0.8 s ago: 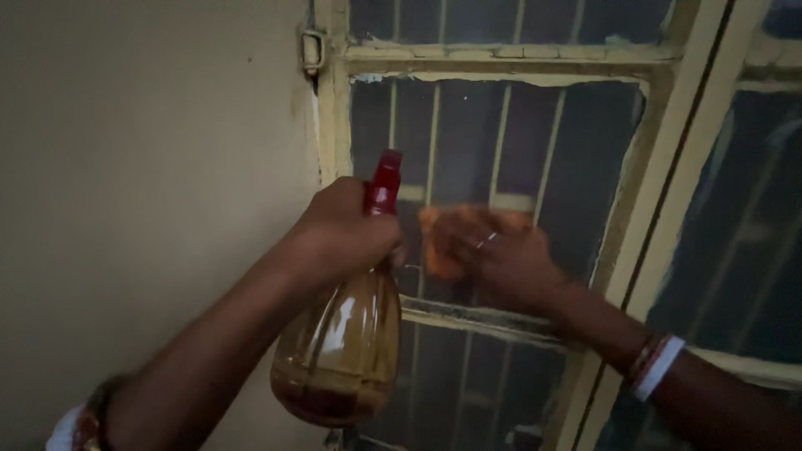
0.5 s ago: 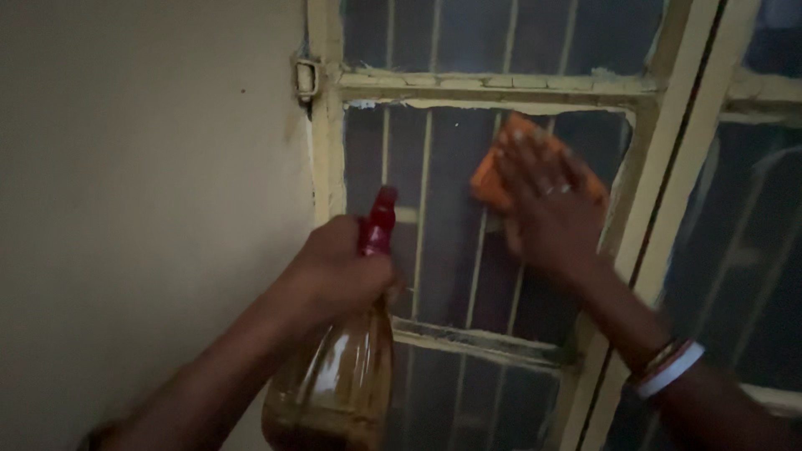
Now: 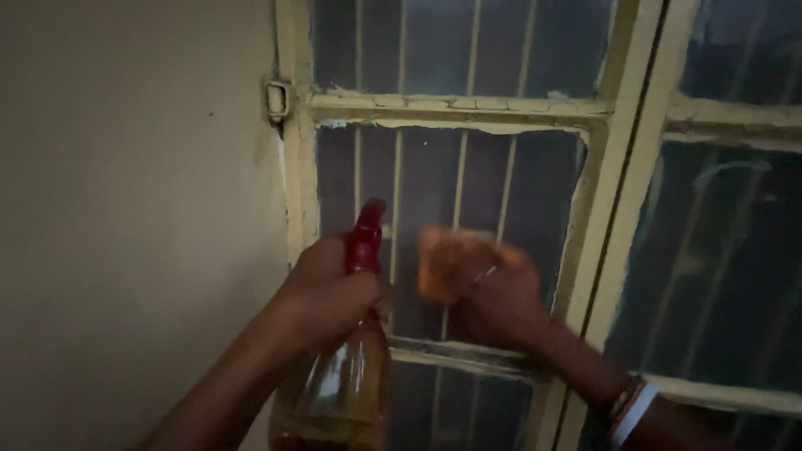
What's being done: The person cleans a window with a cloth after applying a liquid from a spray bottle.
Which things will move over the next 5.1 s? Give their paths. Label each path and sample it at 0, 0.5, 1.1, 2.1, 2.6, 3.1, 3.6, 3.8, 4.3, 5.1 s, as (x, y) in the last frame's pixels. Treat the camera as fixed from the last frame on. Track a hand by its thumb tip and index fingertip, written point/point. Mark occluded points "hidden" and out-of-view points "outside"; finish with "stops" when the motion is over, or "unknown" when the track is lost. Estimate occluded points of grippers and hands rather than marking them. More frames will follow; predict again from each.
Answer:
spray bottle with red nozzle: (341, 351) (353, 363) (356, 353) (346, 367) (352, 363) (363, 358) stops
orange cloth: (471, 266) (493, 239) (420, 172) (436, 219) (469, 257) (480, 301) (484, 183) (464, 220) (461, 210) (411, 243)
left hand: (380, 297)/(375, 290) (389, 308)/(388, 303) (388, 302)/(381, 296) (374, 309)/(365, 295) (382, 313)/(369, 288) (392, 318)/(385, 304) (385, 314)/(383, 302) stops
right hand: (460, 310)/(446, 258) (479, 272)/(467, 216) (406, 219)/(387, 160) (422, 258)/(402, 216) (469, 301)/(435, 249) (463, 317)/(447, 285) (470, 216)/(449, 164) (450, 271)/(429, 216) (455, 250)/(420, 207) (406, 279)/(381, 252)

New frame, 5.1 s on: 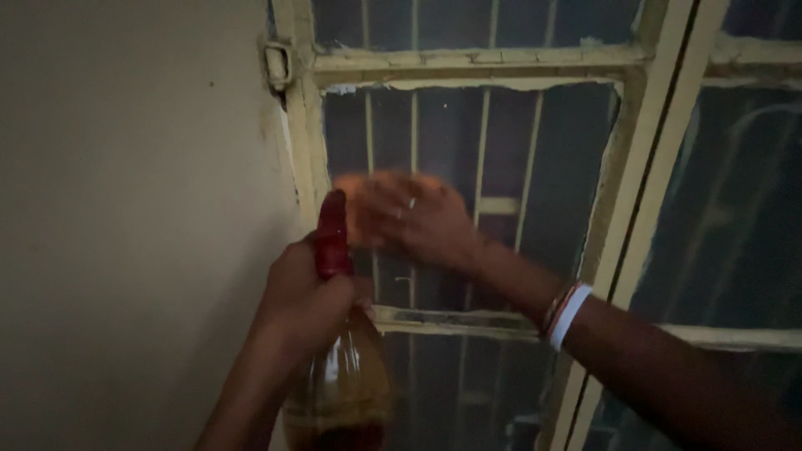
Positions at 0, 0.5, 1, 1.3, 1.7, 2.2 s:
spray bottle with red nozzle: (336, 338) (338, 344) (339, 348) (347, 341) (358, 355) (367, 359)
orange cloth: (393, 208) (392, 236) (411, 167) (560, 130) (494, 195) (479, 171)
left hand: (363, 288)/(357, 274) (360, 295)/(360, 273) (361, 294)/(354, 279) (373, 304)/(365, 286) (385, 315)/(377, 303) (388, 325)/(387, 308)
right hand: (391, 245)/(362, 219) (381, 276)/(351, 249) (397, 209)/(384, 160) (529, 174)/(541, 117) (484, 231)/(475, 186) (473, 212)/(455, 167)

